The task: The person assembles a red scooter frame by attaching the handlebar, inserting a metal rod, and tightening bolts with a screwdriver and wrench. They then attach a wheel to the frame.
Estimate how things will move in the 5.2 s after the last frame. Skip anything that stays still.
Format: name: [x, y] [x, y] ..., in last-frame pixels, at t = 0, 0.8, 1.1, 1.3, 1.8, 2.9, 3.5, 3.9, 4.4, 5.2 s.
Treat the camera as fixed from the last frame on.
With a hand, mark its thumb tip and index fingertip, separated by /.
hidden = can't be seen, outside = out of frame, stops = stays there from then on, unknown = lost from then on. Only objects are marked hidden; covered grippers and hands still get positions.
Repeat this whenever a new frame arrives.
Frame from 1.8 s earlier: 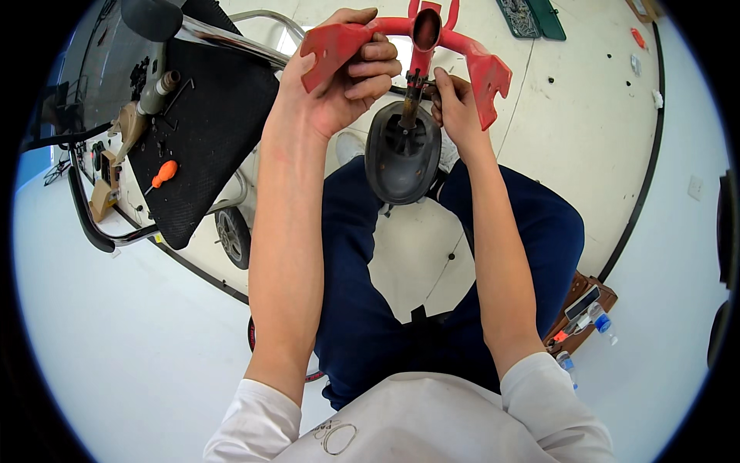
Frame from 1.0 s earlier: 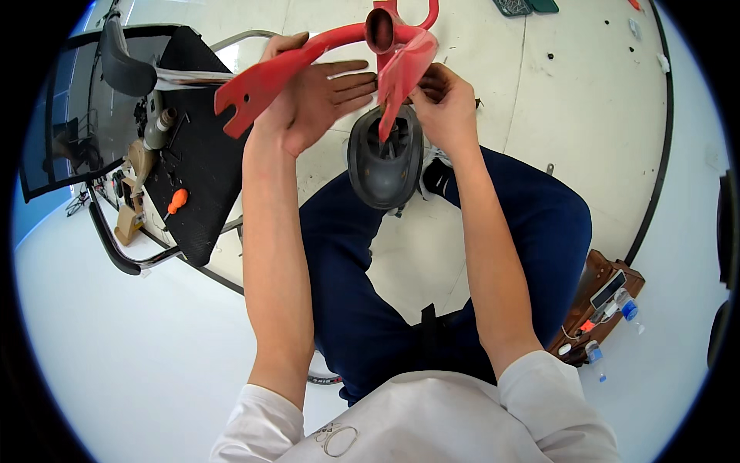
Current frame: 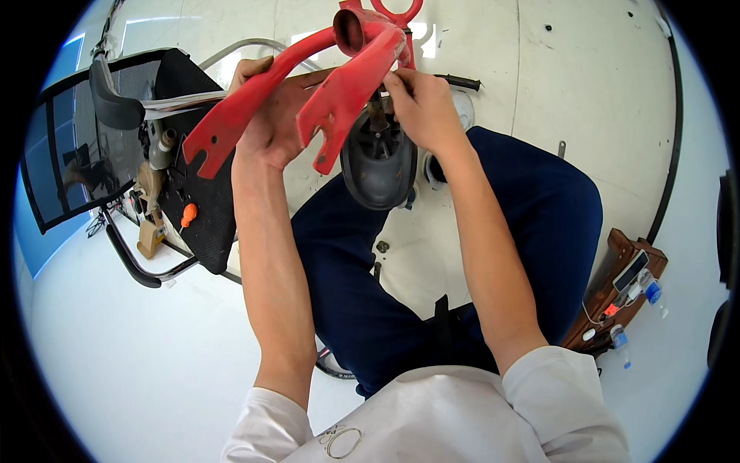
red bike frame with black saddle: [358, 67] [367, 64] [368, 59] [352, 57] [359, 54] [369, 28] [374, 53] [387, 48] [379, 57] [373, 64]
black L-shaped hex key: [181, 148] [181, 148] [181, 148] [181, 148] [181, 148] hidden [434, 79] [436, 74] [426, 74] [448, 70]
left hand: [257, 56]/[333, 52] [264, 61]/[337, 67] [281, 53]/[347, 64] [289, 52]/[338, 70] [338, 19]/[370, 29] [314, 18]/[354, 8] [289, 48]/[345, 54] [261, 44]/[332, 38] [263, 45]/[333, 45] [272, 45]/[329, 39]
right hand: [384, 72]/[390, 92] [377, 87]/[387, 89] [395, 80]/[399, 87] [401, 79]/[410, 88] [436, 70]/[455, 100] [111, 142]/[114, 118] [457, 88]/[460, 84] [455, 76]/[457, 74] [448, 77]/[449, 70] [462, 56]/[448, 52]

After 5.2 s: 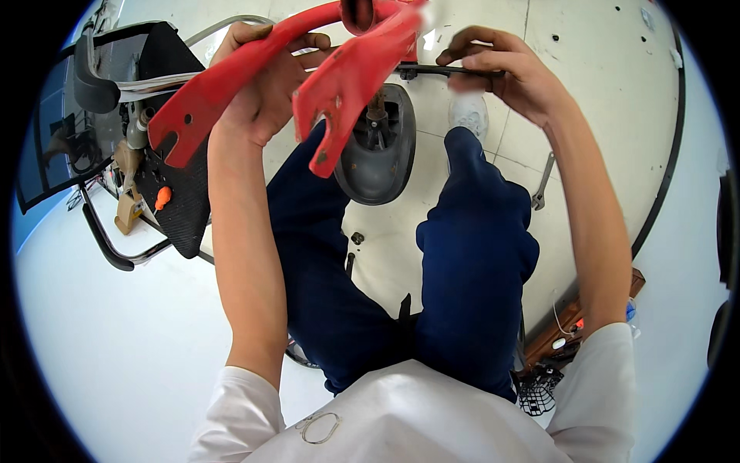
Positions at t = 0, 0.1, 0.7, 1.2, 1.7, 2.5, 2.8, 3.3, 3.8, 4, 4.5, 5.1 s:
red bike frame with black saddle: [364, 56] [366, 56] [358, 41] [363, 47] [362, 47] [362, 47] [363, 44] [362, 47] [356, 47] [357, 46] [361, 27] [379, 2]
black L-shaped hex key: [445, 71] [441, 68] [433, 61] [471, 84] [463, 80] [459, 78] [461, 75] [461, 74] [421, 69] [419, 67] [414, 54] [449, 45]
left hand: [257, 27]/[321, 24] [262, 25]/[324, 24] [288, 6]/[327, 20] [281, 27]/[326, 30] [281, 24]/[328, 31] [277, 24]/[323, 28] [276, 21]/[310, 22] [276, 21]/[323, 23] [288, 19]/[332, 31] [291, 22]/[328, 37] [312, 42]/[342, 50] [393, 50]/[394, 28]
right hand: [463, 58]/[449, 51] [481, 59]/[457, 52] [527, 60]/[488, 46] [510, 82]/[493, 64] [496, 93]/[478, 104] [496, 91]/[490, 83] [497, 67]/[482, 74] [486, 79]/[478, 88] [425, 73]/[436, 65] [434, 71]/[444, 69] [421, 61]/[425, 52] [426, 37]/[436, 50]

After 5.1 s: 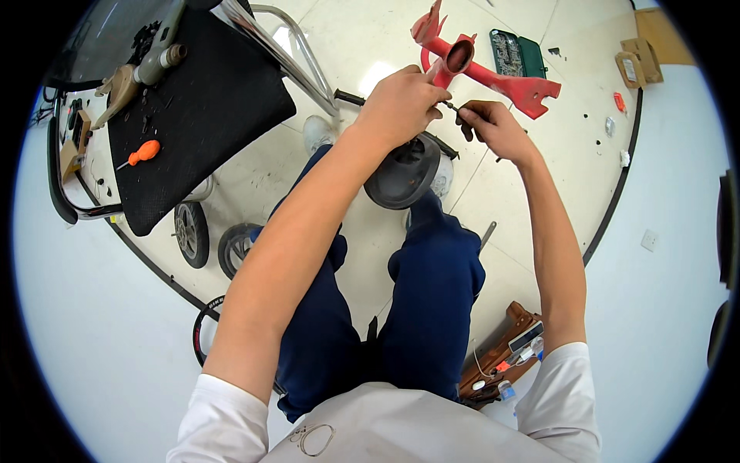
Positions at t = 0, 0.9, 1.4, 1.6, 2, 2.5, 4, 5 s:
red bike frame with black saddle: [446, 74] [432, 78] [433, 74] [432, 74] [431, 75] [433, 74] [421, 65] [418, 57]
black L-shaped hex key: [472, 125] [472, 138] [472, 132] [468, 130] [470, 131] [469, 132] [462, 121] [455, 119]
left hand: [437, 113]/[445, 98] [429, 117]/[434, 110] [413, 113]/[437, 104] [420, 115]/[438, 103] [417, 111]/[431, 104] [427, 115]/[438, 103] [411, 102]/[419, 92] [417, 102]/[423, 90]
right hand: [459, 113]/[459, 124] [500, 146]/[495, 135] [486, 159]/[491, 146] [493, 147]/[491, 146] [484, 150]/[477, 146] [498, 137]/[490, 146] [479, 152]/[474, 136] [478, 143]/[474, 128]

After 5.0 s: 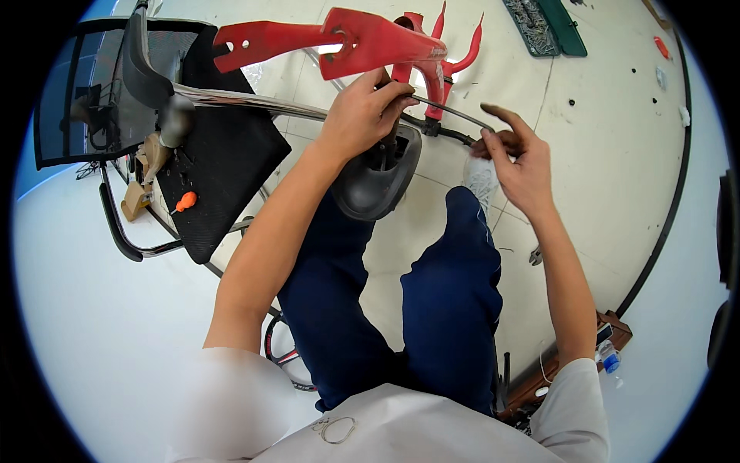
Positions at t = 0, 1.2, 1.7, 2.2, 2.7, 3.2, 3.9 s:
red bike frame with black saddle: [393, 56] [399, 56] [400, 52] [408, 48] [409, 51] [413, 51] [415, 52]
right hand: [487, 134]/[483, 116] [494, 132]/[482, 139] [501, 125]/[494, 126] [493, 123]/[487, 144] [502, 120]/[498, 111] [500, 145]/[500, 119] [494, 123]/[486, 124]

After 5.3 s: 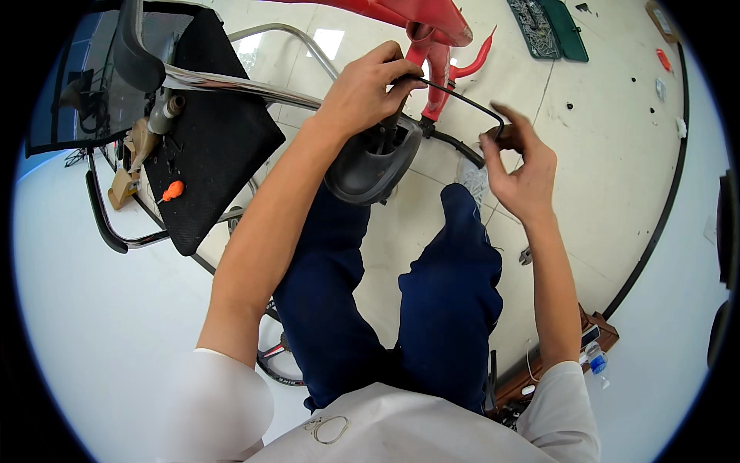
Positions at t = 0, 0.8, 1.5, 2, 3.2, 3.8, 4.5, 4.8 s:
left hand: [417, 86]/[417, 74] [418, 90]/[419, 77] [425, 92]/[423, 78] [422, 90]/[421, 77] [423, 86]/[423, 66] [419, 82]/[411, 54] [415, 82]/[402, 67] [423, 93]/[405, 90]
right hand: [491, 135]/[493, 105] [499, 117]/[491, 120] [509, 103]/[493, 106] [494, 135]/[495, 139] [509, 102]/[504, 111] [505, 124]/[508, 104] [491, 127]/[495, 123] [500, 134]/[499, 129]

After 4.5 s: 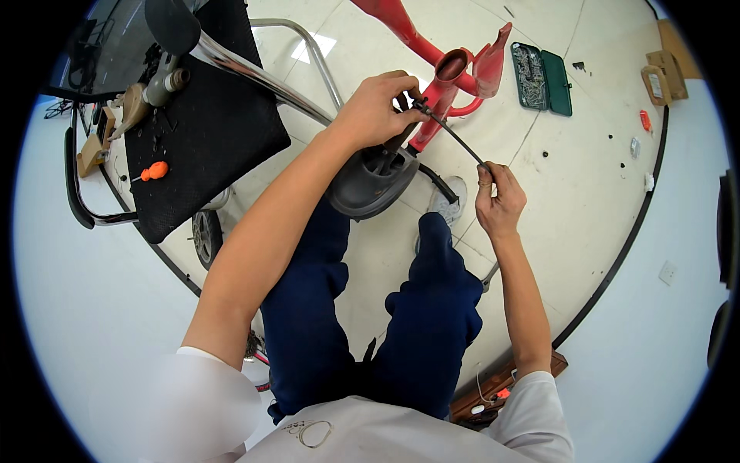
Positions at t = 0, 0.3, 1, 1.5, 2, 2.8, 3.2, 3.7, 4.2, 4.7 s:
black L-shaped hex key: [459, 141] [465, 147] [495, 171] [461, 151] [455, 130] [440, 135] [443, 129] [440, 126] [436, 129] [436, 168]
left hand: [423, 116]/[414, 99] [427, 126]/[408, 119] [431, 122]/[415, 109] [424, 120]/[423, 105] [431, 118]/[425, 104] [422, 131]/[421, 104] [422, 113]/[421, 104] [420, 108]/[418, 102] [423, 116]/[417, 105] [427, 124]/[445, 104]
right hand: [480, 168]/[484, 166] [487, 176]/[487, 172] [509, 178]/[505, 180] [467, 138]/[458, 147] [442, 132]/[440, 142] [441, 135]/[447, 159] [445, 126]/[452, 151] [441, 123]/[442, 148] [434, 131]/[433, 146] [445, 115]/[445, 135]

